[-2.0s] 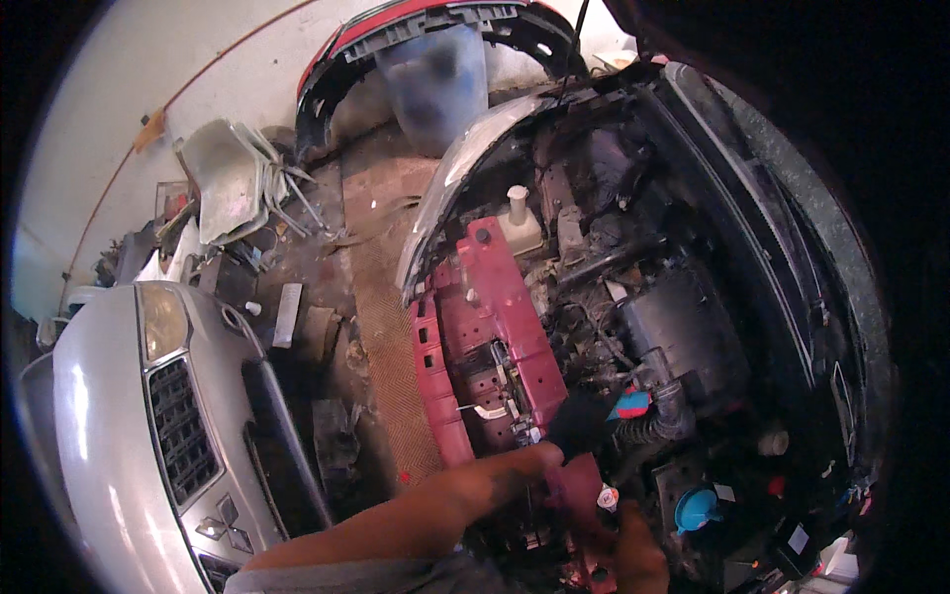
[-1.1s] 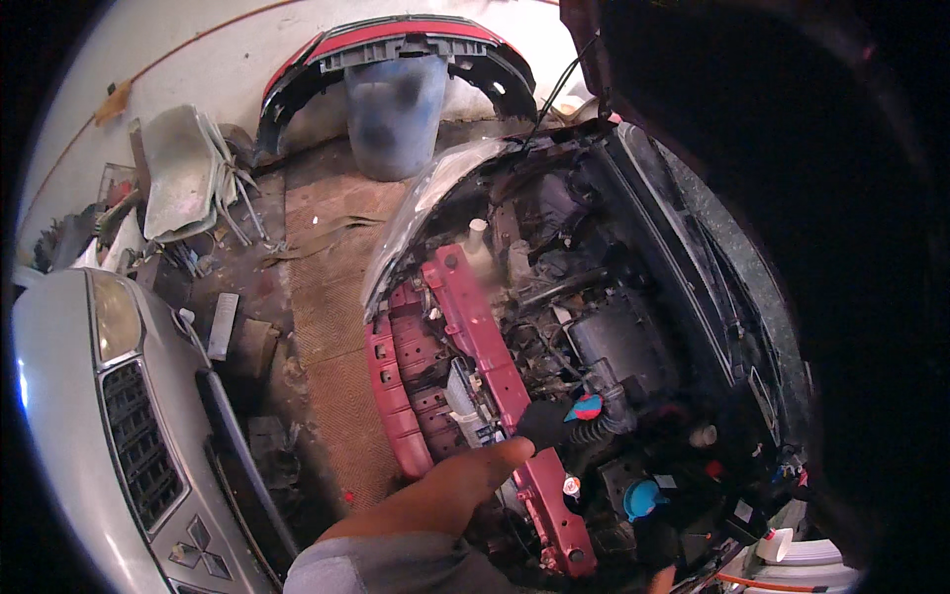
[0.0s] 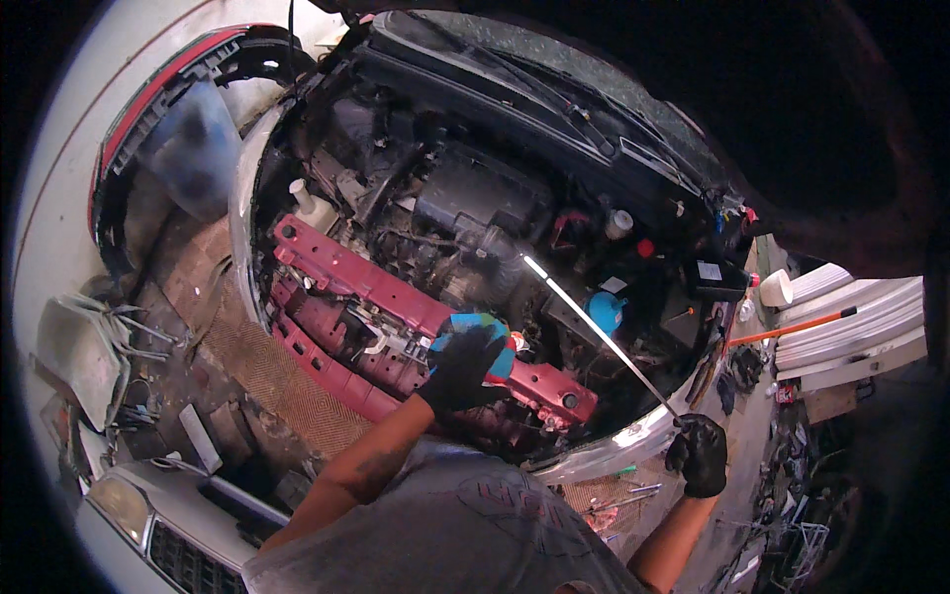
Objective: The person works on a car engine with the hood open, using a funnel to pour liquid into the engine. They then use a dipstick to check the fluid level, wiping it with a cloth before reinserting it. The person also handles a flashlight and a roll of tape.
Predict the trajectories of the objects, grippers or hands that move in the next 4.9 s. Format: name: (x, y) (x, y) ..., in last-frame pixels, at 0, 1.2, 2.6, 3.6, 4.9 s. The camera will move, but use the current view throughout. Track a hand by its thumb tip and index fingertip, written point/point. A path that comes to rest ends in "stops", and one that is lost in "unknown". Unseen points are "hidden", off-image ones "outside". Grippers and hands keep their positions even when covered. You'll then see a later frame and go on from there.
long metal dipstick: (609, 342) (595, 398) (625, 431) (575, 330) (517, 291)
blue and orange multicolored cloth: (478, 339) (463, 347) (463, 347) (518, 343) (551, 361)
left hand: (503, 391)/(502, 342) (634, 421)/(656, 410) (657, 449)/(675, 419) (516, 363)/(518, 345) (506, 347)/(532, 344)
right hand: (695, 427)/(678, 423) (718, 453)/(722, 436) (752, 449)/(761, 430) (624, 425)/(611, 421) (559, 422)/(558, 409)

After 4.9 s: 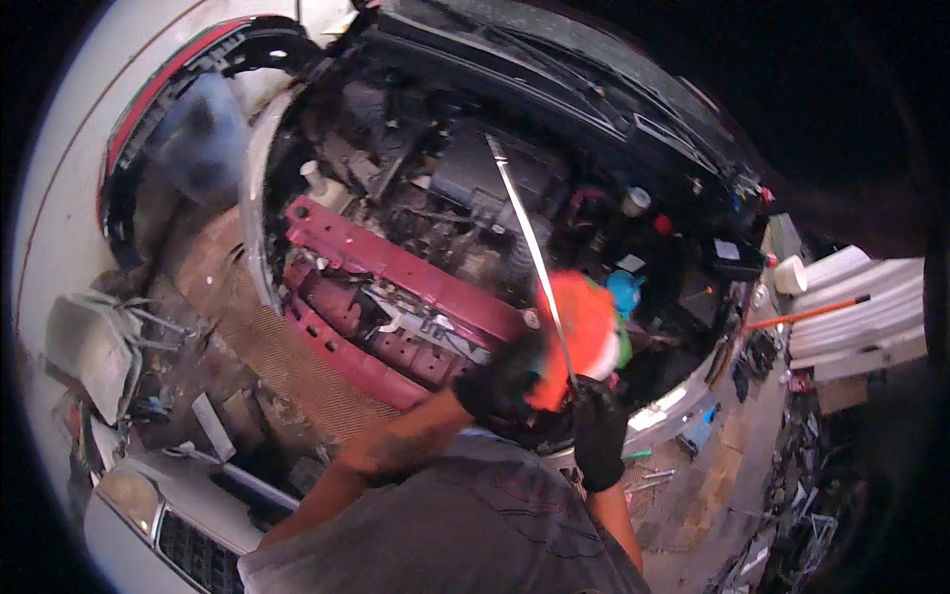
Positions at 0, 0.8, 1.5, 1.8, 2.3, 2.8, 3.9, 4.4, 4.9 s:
long metal dipstick: (540, 267) (639, 343) (633, 381) (628, 388) (628, 387) (641, 362) (626, 348) hidden hidden
blue and orange multicolored cloth: (576, 336) (438, 238) (478, 310) (478, 310) (478, 310) (497, 303) (501, 304) (498, 309) (490, 306)
left hand: (530, 322)/(556, 321) (442, 253)/(427, 234) (591, 349)/(608, 318) (617, 372)/(628, 377) (587, 377)/(595, 360) (512, 300)/(501, 286) (509, 301)/(501, 287) (512, 305)/(502, 302) (513, 294)/(499, 292)
right hand: (581, 402)/(580, 389) (673, 453)/(671, 442) (678, 460)/(682, 440) (703, 470)/(704, 452) (700, 458)/(699, 442) (663, 382)/(667, 377) (640, 364)/(647, 352) (611, 337)/(618, 325) (548, 313)/(549, 299)

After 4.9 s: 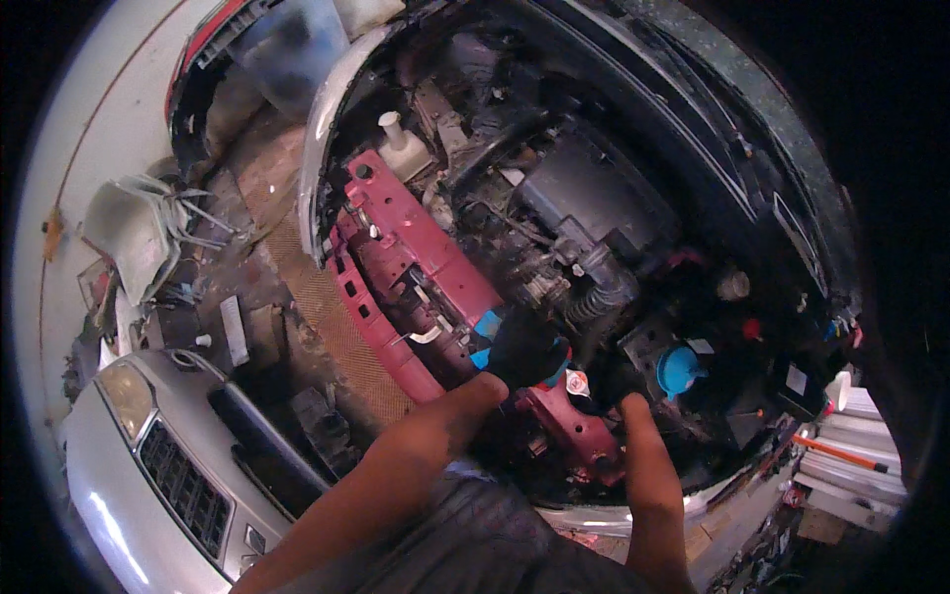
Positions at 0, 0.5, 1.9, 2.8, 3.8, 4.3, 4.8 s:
long metal dipstick: hidden hidden (664, 502) (652, 529) (649, 534) (647, 542) (659, 545)
blue and orange multicolored cloth: (534, 353) (490, 332) (510, 359) stops
left hand: (565, 344)/(552, 333) (565, 343)/(560, 327) (668, 519)/(687, 532) (638, 580)/(667, 560) (628, 585)/(659, 573) outside/(654, 590) outside
right hand: (596, 363)/(603, 344) (579, 361)/(588, 345) outside/(740, 590) outside outside/(744, 591) outside outside

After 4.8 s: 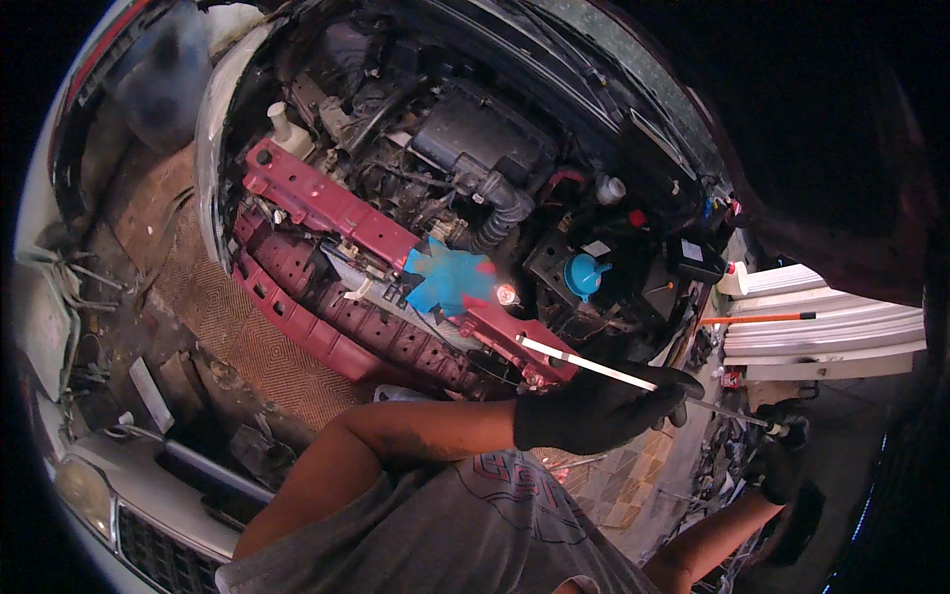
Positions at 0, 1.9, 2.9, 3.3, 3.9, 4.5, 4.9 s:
long metal dipstick: (647, 386) hidden (579, 338) (583, 337) hidden hidden hidden
blue and orange multicolored cloth: (448, 278) (386, 177) (458, 237) stops
left hand: (672, 402)/(694, 389) (402, 176)/(379, 167) (463, 251)/(442, 224) (455, 253)/(438, 226) (461, 254)/(447, 227) stops
right hand: (758, 446)/(775, 426) (610, 436)/(609, 426) (598, 359)/(601, 351) (603, 351)/(611, 327) (591, 328)/(591, 310) (510, 311)/(510, 292) (504, 304)/(503, 290)

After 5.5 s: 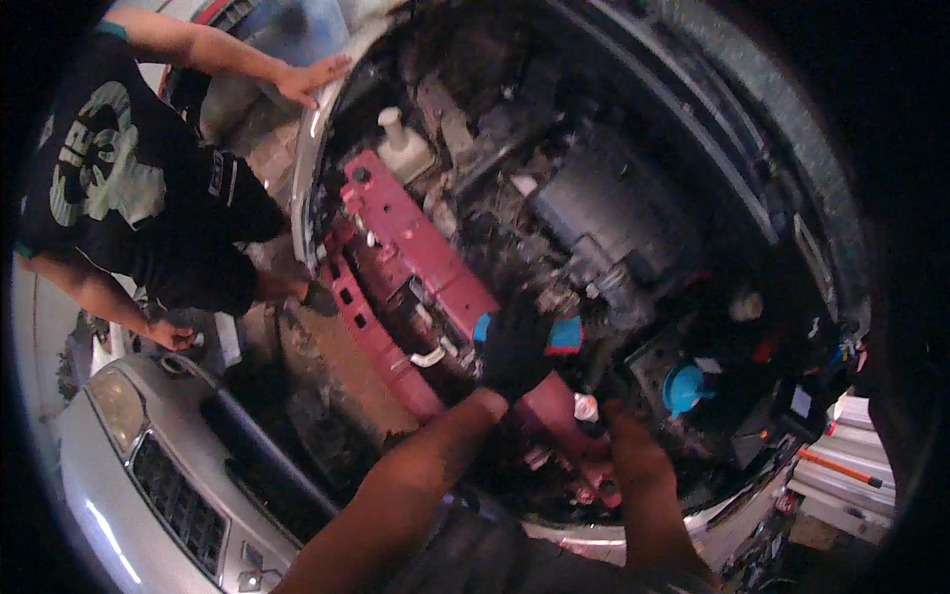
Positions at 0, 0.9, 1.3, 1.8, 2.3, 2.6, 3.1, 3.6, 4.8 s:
long metal dipstick: hidden (718, 452) (663, 488) (627, 507) (635, 534) (648, 535) (652, 536) (654, 552) (648, 572)
blue and orange multicolored cloth: (557, 336) (529, 383) stops
left hand: (547, 347)/(546, 312) (608, 459)/(614, 389) (620, 479)/(686, 473) (562, 581)/(641, 570) outside outside outside outside (610, 591)/outside
right hand: (593, 373)/(608, 354) (750, 547)/(765, 526) outside/(777, 572) outside/(815, 573) outside/(810, 588) unknown

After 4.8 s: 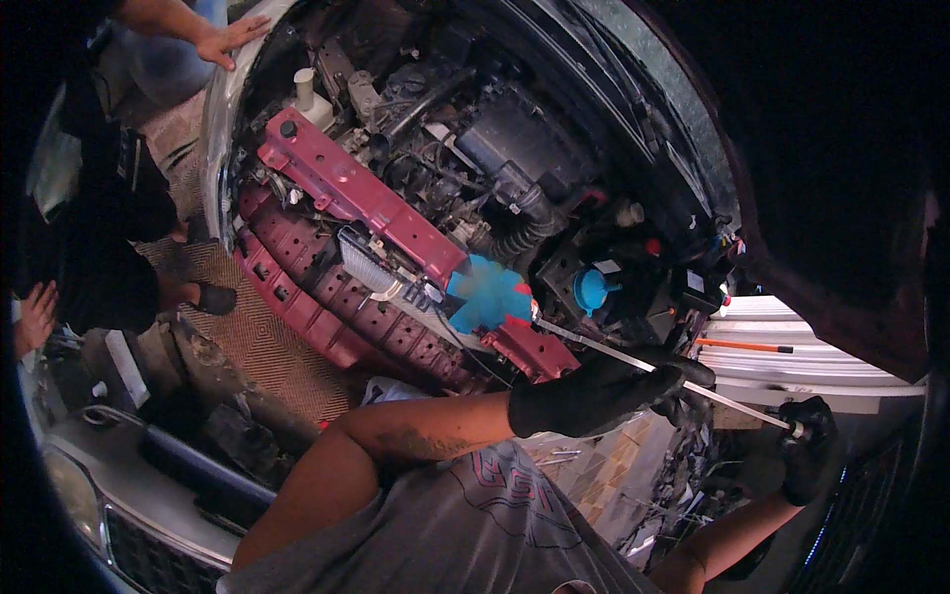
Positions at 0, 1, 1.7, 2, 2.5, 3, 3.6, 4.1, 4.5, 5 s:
long metal dipstick: (669, 377) (706, 363) (603, 356) (593, 344) (595, 344) (612, 346) (609, 354) (606, 361) (604, 367) (611, 489)
blue and orange multicolored cloth: (488, 296) (503, 289) (462, 293) (458, 290) (468, 293) (492, 286) (431, 408) (399, 519) (405, 529) (421, 538)
left hand: (670, 372)/(700, 370) (535, 315)/(532, 278) (489, 296)/(489, 270) (495, 294)/(490, 270) (492, 294)/(496, 274) (515, 311)/(507, 277) (422, 420)/(418, 423) (378, 512)/(378, 506) (406, 513)/(397, 509) (430, 531)/(420, 528)
right hand: (790, 437)/(796, 415) (752, 419)/(754, 401) (623, 390)/(631, 376) (617, 385)/(619, 373) (619, 379)/(625, 368) (624, 372)/(627, 359) (631, 358)/(636, 347) (609, 374)/(615, 362) (617, 393)/(622, 383) (644, 471)/(648, 465)

